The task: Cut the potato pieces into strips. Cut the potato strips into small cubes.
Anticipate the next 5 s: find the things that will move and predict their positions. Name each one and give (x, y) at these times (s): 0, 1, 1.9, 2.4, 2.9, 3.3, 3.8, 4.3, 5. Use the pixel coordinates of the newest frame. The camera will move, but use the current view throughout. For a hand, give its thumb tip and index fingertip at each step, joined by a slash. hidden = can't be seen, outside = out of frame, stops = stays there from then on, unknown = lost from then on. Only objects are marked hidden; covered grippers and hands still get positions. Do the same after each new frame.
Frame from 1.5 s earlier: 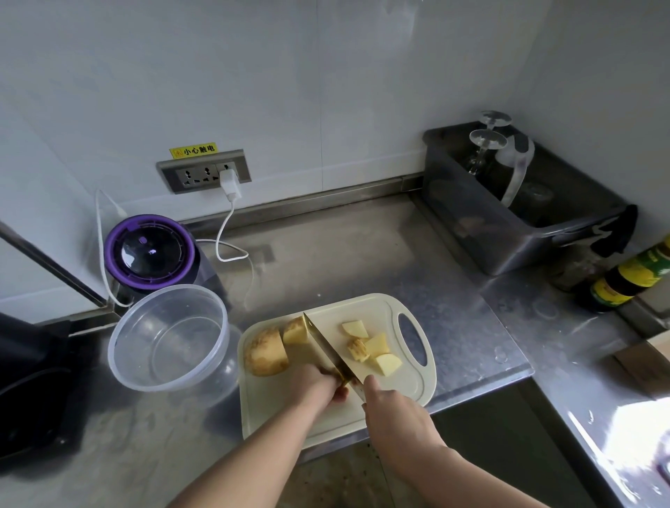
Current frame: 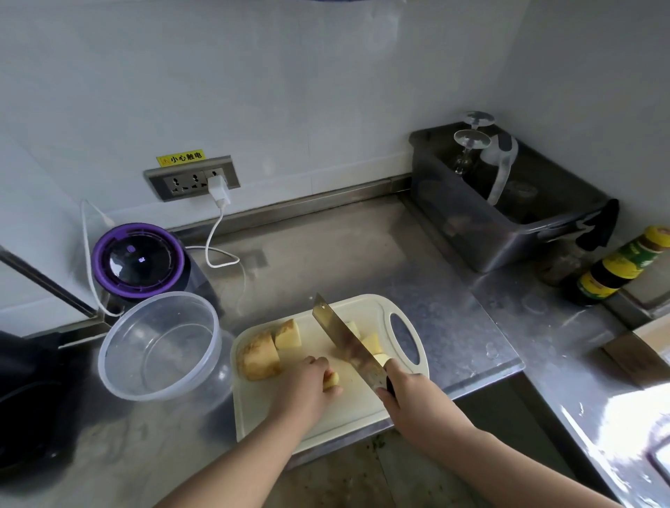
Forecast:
kitchen cleaver with black handle: (351, 345) (339, 360) (334, 370) (329, 348) (362, 308) (378, 294) (385, 296) (352, 351) (346, 370)
small bunch of potato strips: (331, 379) (331, 376) (329, 380) (331, 376) (336, 349) hidden hidden hidden (323, 331)
potato chunk with brown skin: (351, 350) (351, 350) (351, 350) (351, 350) (351, 350) (351, 350) (352, 353) (311, 379) (325, 367)
left hand: (340, 379)/(330, 367) (330, 376)/(328, 374) (327, 376)/(323, 372) (323, 373)/(326, 370) (337, 348)/(335, 336) (322, 320)/(328, 310) (353, 347)/(354, 334) (319, 383)/(305, 366) (325, 369)/(317, 349)
right hand: (374, 382)/(378, 376) (364, 400)/(370, 395) (372, 422)/(367, 404) (353, 390)/(358, 385) (385, 347)/(390, 344) (403, 331)/(409, 332) (405, 330)/(415, 330) (380, 384)/(382, 378) (370, 409)/(372, 397)

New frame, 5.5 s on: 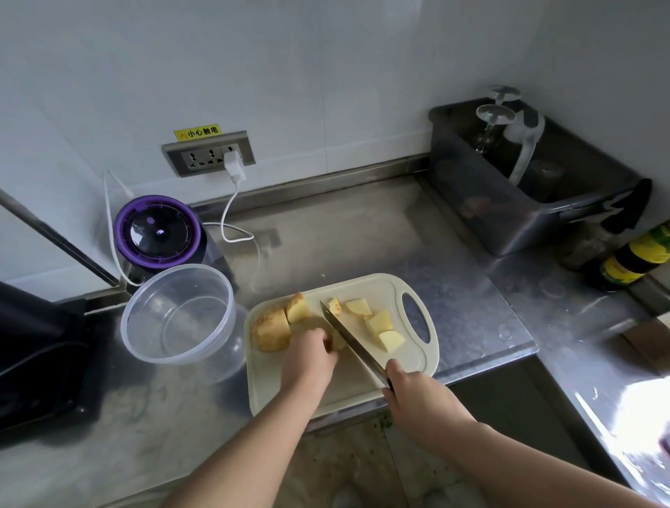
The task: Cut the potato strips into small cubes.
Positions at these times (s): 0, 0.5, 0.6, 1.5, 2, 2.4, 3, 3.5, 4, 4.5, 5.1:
kitchen cleaver with black handle: (355, 345) (353, 350) (352, 349) (351, 334) (342, 344) (336, 343) (338, 350) (338, 344) (334, 350) (334, 354) (349, 334)
potato chunk with brown skin: (336, 340) (336, 351) (335, 349) (336, 350) (337, 351) (336, 352) (331, 350) (334, 353) (330, 357) (328, 358) (331, 352)
left hand: (332, 343)/(331, 337) (331, 354)/(328, 339) (333, 354)/(328, 335) (333, 345)/(336, 346) (332, 344)/(330, 345) (332, 345)/(330, 346) (330, 350)/(330, 344) (333, 348)/(330, 352) (332, 353)/(331, 358) (329, 353)/(328, 351) (314, 338)/(317, 336)
right hand: (378, 384)/(380, 371) (377, 393)/(384, 387) (380, 393)/(385, 387) (396, 377)/(380, 361) (385, 387)/(367, 364) (384, 391)/(365, 360) (378, 399)/(361, 364) (382, 388)/(363, 361) (377, 395)/(359, 367) (374, 402)/(356, 363) (392, 375)/(375, 342)

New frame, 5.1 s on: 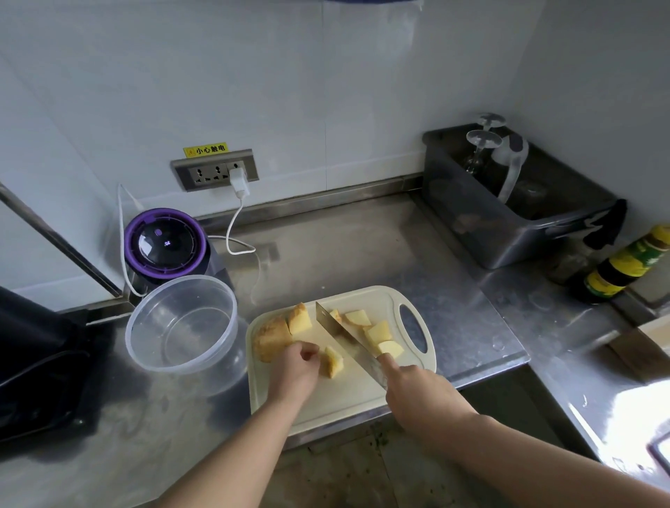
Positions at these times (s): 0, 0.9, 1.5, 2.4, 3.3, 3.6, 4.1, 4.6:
kitchen cleaver with black handle: (351, 344) (369, 334) (364, 335) (372, 331) (373, 343) (366, 348) stops
potato chunk with brown skin: (332, 362) (333, 368) (341, 368) (347, 350) (344, 340) stops
left hand: (316, 348)/(318, 347) (328, 368)/(337, 358) (337, 367)/(345, 356) (347, 347)/(342, 334) (343, 340)/(338, 333) (338, 342)/(336, 336) (342, 346)/(333, 341) (337, 347)/(338, 347)
right hand: (393, 383)/(375, 351) (408, 368)/(394, 347) (401, 366)/(388, 347) (410, 362)/(396, 341) (409, 374)/(396, 354) (400, 382)/(387, 358) (412, 383)/(391, 362) (411, 378)/(391, 358)

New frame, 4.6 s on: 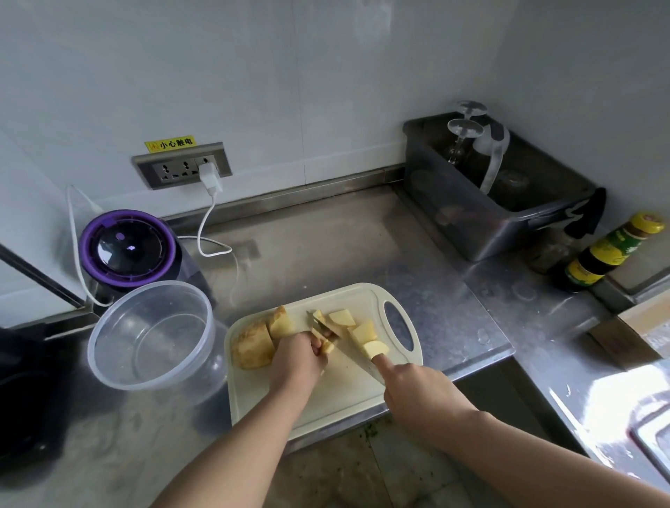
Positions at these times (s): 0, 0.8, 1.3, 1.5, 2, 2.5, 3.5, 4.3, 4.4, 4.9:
kitchen cleaver with black handle: (347, 350) (343, 358) (351, 330) (361, 319) (354, 331) (339, 364) stops
potato chunk with brown skin: (326, 345) (320, 350) (322, 342) (320, 351) (314, 376) (311, 373) (316, 373) (320, 375) stops
left hand: (321, 350)/(322, 350) (316, 348)/(315, 348) (311, 333)/(312, 330) (326, 344)/(332, 341) (310, 339)/(316, 332) (321, 370)/(303, 355) (308, 371)/(311, 349) (315, 366)/(318, 359) (314, 366)/(317, 357) (328, 390)/(319, 351)
right hand: (397, 380)/(377, 359) (391, 395)/(366, 371) (407, 360)/(382, 339) (406, 344)/(389, 324) (397, 355)/(381, 336) (379, 393)/(365, 375) stops

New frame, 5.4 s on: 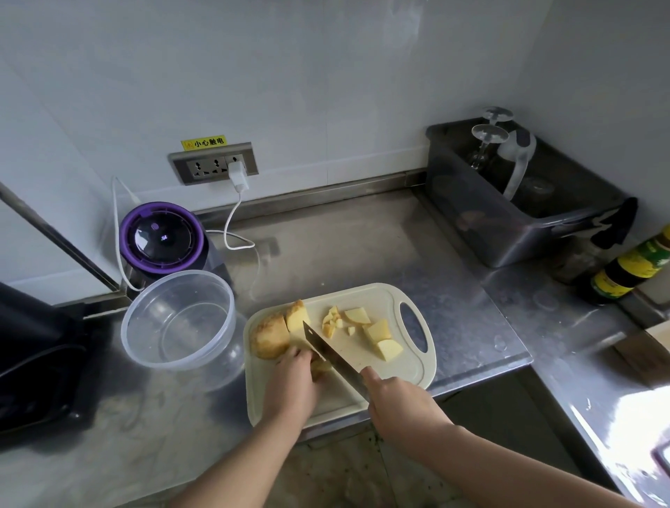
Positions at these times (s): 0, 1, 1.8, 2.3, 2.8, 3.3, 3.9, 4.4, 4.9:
kitchen cleaver with black handle: (337, 359) (331, 356) (329, 366) (325, 365) (336, 363) (372, 312) (404, 289) (414, 284) (417, 279)
potato chunk with brown skin: (319, 368) (322, 365) (318, 367) (319, 366) (318, 367) (341, 333) hidden hidden hidden
flat pale potato wedge: (357, 315) (357, 315) (357, 315) (357, 315) (357, 315) (357, 315) (366, 308) (374, 300) (380, 313)
left hand: (317, 365)/(319, 348) (312, 362)/(316, 348) (320, 365)/(316, 360) (320, 362)/(315, 358) (319, 367)/(315, 354) (341, 334)/(336, 318) (354, 308)/(367, 299) (370, 296)/(377, 287) (383, 300)/(386, 299)
right hand: (371, 395)/(356, 369) (373, 393)/(354, 372) (376, 410)/(356, 381) (375, 420)/(350, 374) (387, 401)/(365, 379) (415, 336)/(399, 313) (436, 317)/(432, 308) (446, 312)/(442, 304) (450, 306)/(446, 299)

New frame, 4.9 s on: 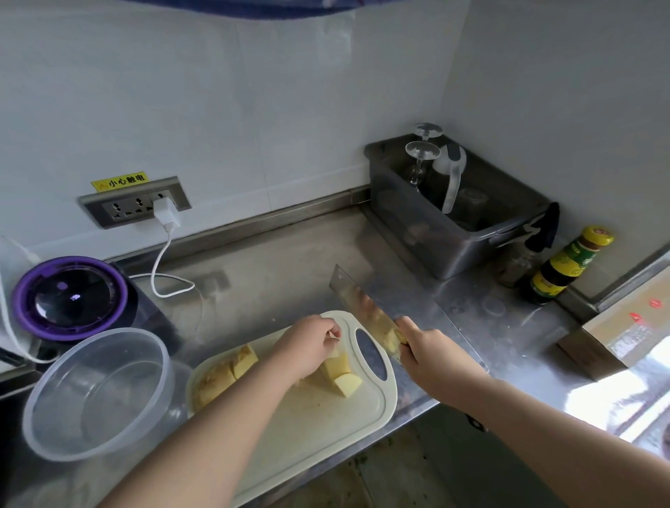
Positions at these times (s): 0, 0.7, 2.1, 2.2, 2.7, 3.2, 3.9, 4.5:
kitchen cleaver with black handle: (365, 309) (367, 312) (289, 413) (290, 412) (289, 412) (289, 412) (299, 401) (292, 406)
thick pale potato wedge: (348, 384) (352, 389) (271, 417) (272, 417) (269, 416) (273, 418) (280, 417) (281, 415)
left hand: (335, 333)/(339, 330) (358, 375)/(351, 354) (273, 429)/(262, 391) (272, 429)/(262, 391) (273, 418)/(261, 403) (269, 420)/(270, 425) (282, 416)/(276, 413) (280, 414)/(273, 407)
right hand: (400, 334)/(397, 325) (400, 335)/(394, 321) (336, 440)/(318, 419) (336, 438)/(321, 419) (335, 438)/(319, 418) (327, 436)/(314, 416) (348, 437)/(326, 409) (338, 449)/(316, 415)

